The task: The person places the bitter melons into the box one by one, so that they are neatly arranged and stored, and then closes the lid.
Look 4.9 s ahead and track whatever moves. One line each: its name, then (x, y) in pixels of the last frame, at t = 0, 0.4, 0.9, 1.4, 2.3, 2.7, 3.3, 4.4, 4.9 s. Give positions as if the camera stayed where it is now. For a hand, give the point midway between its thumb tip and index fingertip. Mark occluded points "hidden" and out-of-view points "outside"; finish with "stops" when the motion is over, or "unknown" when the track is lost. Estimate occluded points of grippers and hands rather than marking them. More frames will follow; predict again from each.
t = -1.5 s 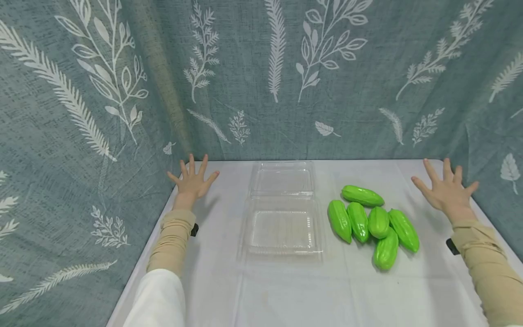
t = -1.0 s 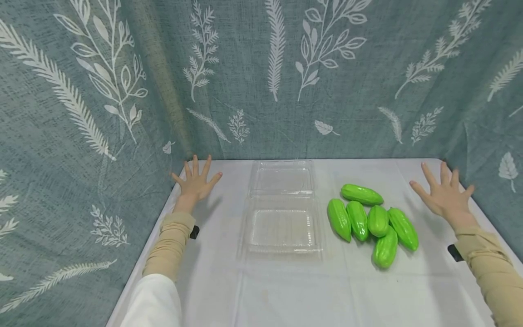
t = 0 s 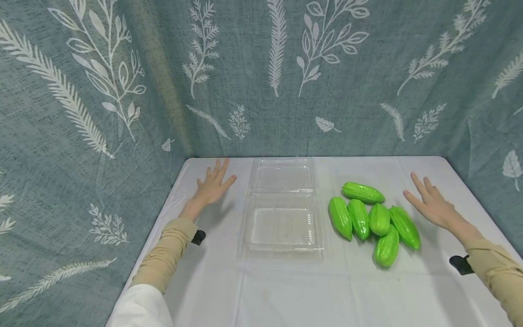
green bitter melon: (405, 227) (405, 227) (405, 227) (405, 227) (404, 227) (405, 227) (404, 224) (408, 210) (406, 203)
left hand: (223, 166) (231, 170) (238, 180) (246, 187) (249, 195) stops
right hand: (394, 181) (389, 189) (388, 200) (384, 208) (383, 212) (384, 211) (387, 208) (394, 195) (396, 188)

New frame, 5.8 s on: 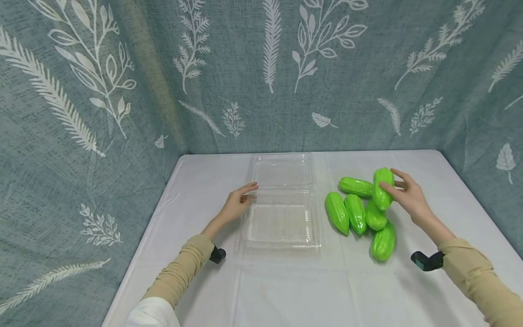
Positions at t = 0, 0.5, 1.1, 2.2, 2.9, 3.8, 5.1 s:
green bitter melon: (383, 189) (368, 188) (345, 188) (311, 196) (290, 204) (270, 216) (255, 221)
right hand: (373, 175) (359, 174) (336, 175) (301, 182) (281, 191) (259, 203) (250, 207)

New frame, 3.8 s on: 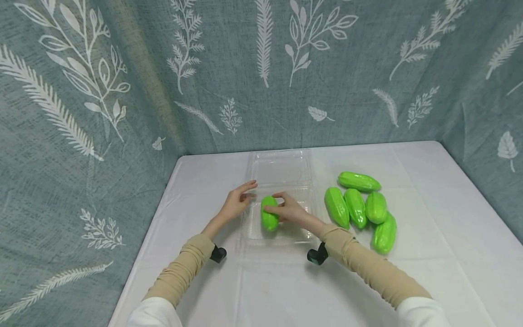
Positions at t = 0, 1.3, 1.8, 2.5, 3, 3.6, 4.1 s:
green bitter melon: (270, 213) (255, 219) stops
right hand: (259, 201) (249, 205) (250, 204) (253, 201) (259, 198) (267, 193) (280, 188)

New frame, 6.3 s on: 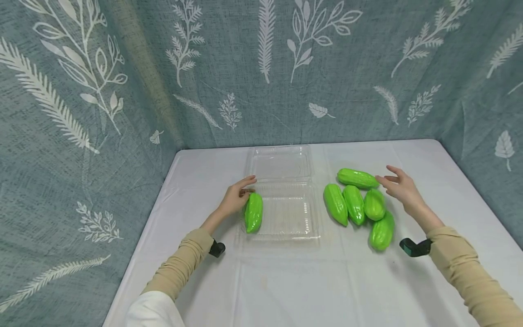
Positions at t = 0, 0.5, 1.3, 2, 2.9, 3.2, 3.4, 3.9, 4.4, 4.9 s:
green bitter melon: (374, 204) (374, 204) (374, 204) (376, 202) (378, 198) (378, 197) (380, 195) (383, 188) (385, 179) (378, 180)
right hand: (369, 170) (362, 184) stops

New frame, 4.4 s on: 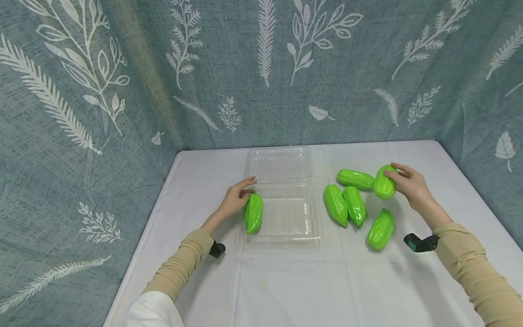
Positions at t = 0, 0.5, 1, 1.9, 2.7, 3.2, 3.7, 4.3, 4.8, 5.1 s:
green bitter melon: (386, 182) (379, 183) (371, 183) (357, 179) (336, 178) (322, 180) (309, 182) (294, 186) (282, 194) (278, 198)
right hand: (375, 166) (367, 168) (360, 166) (347, 163) (326, 162) (311, 165) (297, 167) (283, 173) (271, 180) (266, 184)

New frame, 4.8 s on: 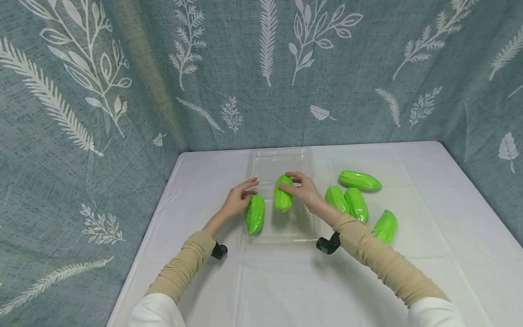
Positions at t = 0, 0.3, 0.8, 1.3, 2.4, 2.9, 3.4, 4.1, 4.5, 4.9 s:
green bitter melon: (284, 193) (279, 197) (274, 204) (273, 212) (275, 217) stops
right hand: (272, 179) (268, 183) (260, 190) (259, 197) (258, 204) (258, 203) (260, 201) (266, 194) (271, 191) (276, 188)

